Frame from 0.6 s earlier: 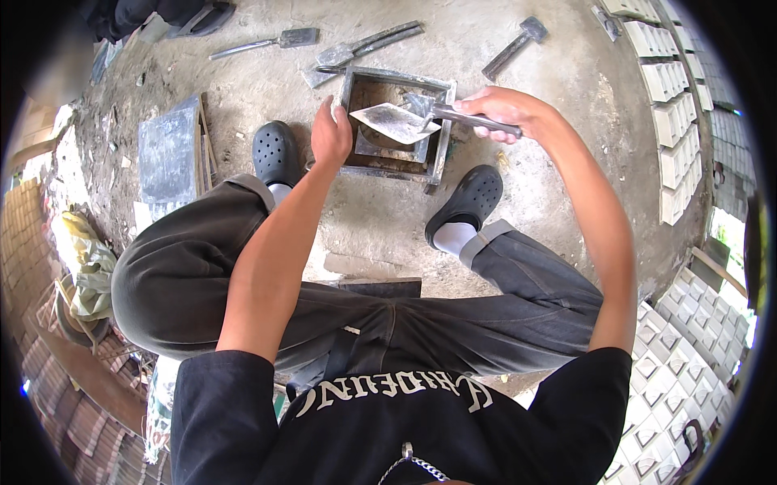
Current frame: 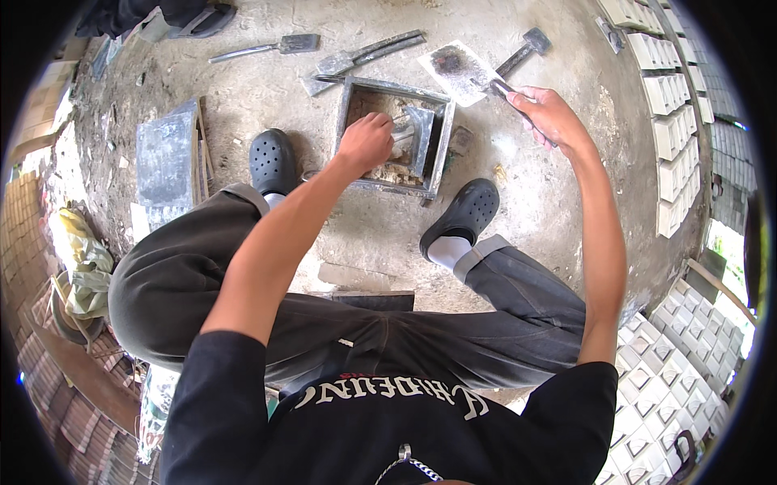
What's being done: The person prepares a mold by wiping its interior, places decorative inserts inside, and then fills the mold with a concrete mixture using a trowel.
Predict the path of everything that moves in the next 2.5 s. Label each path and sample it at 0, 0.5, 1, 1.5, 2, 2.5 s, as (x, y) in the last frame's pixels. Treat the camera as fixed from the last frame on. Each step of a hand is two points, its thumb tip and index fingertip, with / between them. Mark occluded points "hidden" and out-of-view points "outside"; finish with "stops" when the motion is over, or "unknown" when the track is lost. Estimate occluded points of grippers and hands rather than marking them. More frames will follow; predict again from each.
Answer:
metal trowel with dark handle: (478, 80) (478, 91) (474, 88) (458, 98) (456, 99) (451, 84)
left hand: (385, 138)/(390, 117) (367, 126)/(367, 114) (392, 178)/(380, 172) (423, 209)/(391, 188) (418, 214)/(381, 203) (386, 151)/(390, 146)
right hand: (511, 97)/(511, 98) (511, 111)/(511, 106) (508, 112)/(510, 104) (491, 117)/(489, 108) (489, 119)/(486, 110) (478, 105)/(479, 98)

